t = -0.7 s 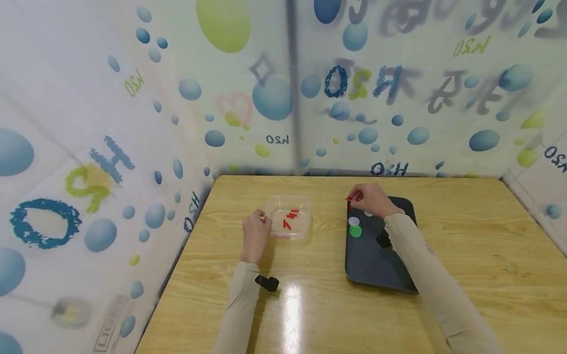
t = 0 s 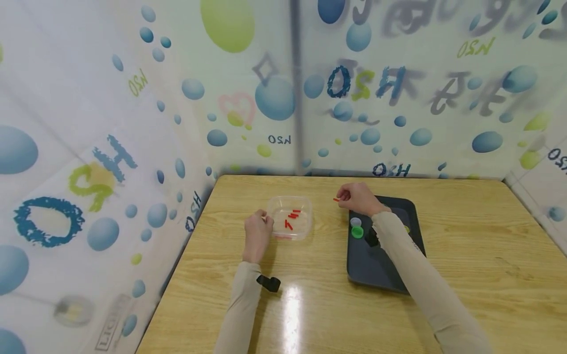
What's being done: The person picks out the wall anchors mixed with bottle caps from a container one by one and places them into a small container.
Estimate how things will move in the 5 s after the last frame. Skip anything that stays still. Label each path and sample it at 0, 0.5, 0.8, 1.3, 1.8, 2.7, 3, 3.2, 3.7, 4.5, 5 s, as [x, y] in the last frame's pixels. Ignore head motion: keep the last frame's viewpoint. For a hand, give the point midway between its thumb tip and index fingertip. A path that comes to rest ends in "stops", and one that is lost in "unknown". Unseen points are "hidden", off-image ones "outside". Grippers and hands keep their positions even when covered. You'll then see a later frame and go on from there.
red wall anchor: [338, 199] [321, 200] [314, 202] [304, 204] [296, 210] [304, 223] stops
right hand: [334, 201] [319, 202] [312, 203] [301, 206] [291, 211] [302, 202] [314, 199] [323, 198] [339, 196] [351, 200] [350, 203]

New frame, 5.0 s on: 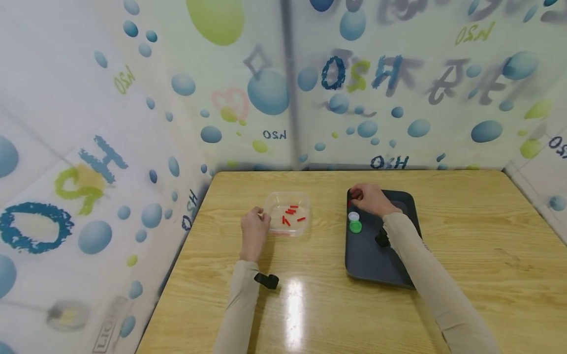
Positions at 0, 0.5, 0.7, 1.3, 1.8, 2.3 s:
red wall anchor: hidden hidden hidden [354, 198] [346, 191] [316, 191]
right hand: [347, 198] [346, 202] [346, 202] [348, 198] [340, 193] [311, 192]

